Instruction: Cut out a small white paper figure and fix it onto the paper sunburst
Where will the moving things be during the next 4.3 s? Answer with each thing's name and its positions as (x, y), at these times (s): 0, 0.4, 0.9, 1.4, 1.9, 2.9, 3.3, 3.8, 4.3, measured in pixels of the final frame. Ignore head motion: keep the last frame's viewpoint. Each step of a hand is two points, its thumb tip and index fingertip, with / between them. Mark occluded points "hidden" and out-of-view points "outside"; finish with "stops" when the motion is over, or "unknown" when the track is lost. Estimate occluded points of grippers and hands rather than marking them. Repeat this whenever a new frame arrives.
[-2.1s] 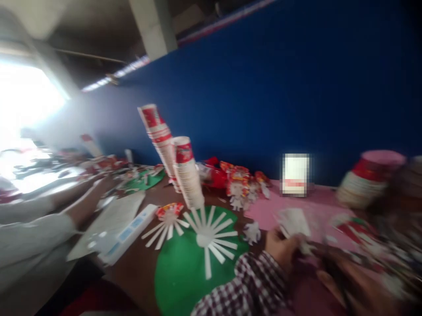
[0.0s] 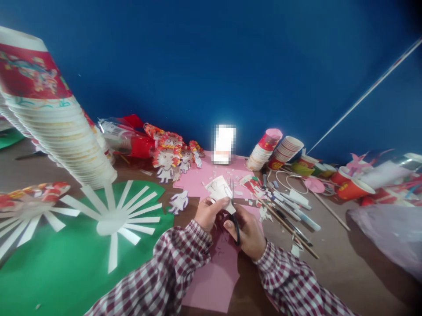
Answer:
right hand: (226, 221)/(224, 211) (226, 221)/(226, 213) (226, 221)/(227, 217) (227, 221)/(225, 208) (227, 222)/(225, 210) (226, 223)/(226, 217) (228, 222)/(226, 214) (227, 224)/(229, 219) (228, 225)/(230, 221)

